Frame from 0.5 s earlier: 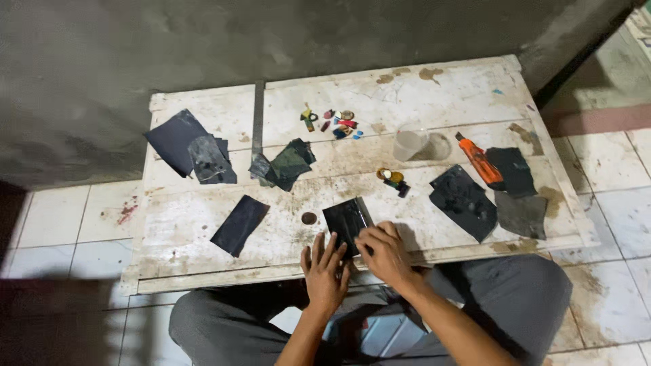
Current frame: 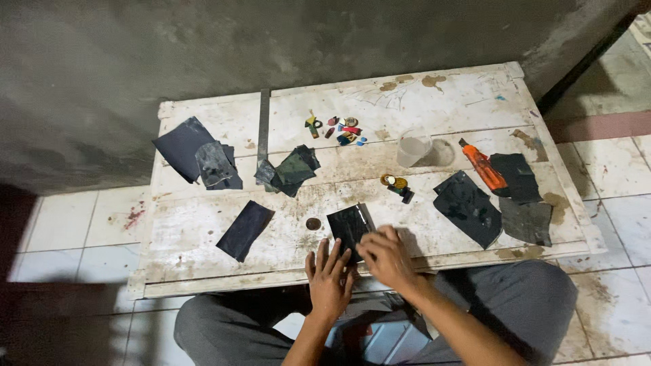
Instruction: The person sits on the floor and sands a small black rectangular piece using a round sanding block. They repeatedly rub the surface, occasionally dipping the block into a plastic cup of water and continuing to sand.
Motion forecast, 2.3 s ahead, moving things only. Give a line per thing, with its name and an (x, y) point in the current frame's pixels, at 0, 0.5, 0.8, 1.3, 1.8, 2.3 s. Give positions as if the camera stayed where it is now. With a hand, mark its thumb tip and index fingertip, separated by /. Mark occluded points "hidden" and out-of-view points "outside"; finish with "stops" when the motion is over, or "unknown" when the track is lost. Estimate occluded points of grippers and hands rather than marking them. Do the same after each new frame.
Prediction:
small round sanding piece: (367, 254) (364, 222) (375, 259) (370, 238) (366, 215) (373, 234)
left hand: (352, 272)/(351, 251) (352, 271)/(352, 252) (359, 259)/(349, 252) (353, 254)/(348, 237) stops
right hand: (357, 250)/(360, 251) (355, 219)/(354, 217) (365, 256)/(368, 258) (358, 236)/(364, 239) (358, 213)/(360, 212) (365, 229)/(366, 230)

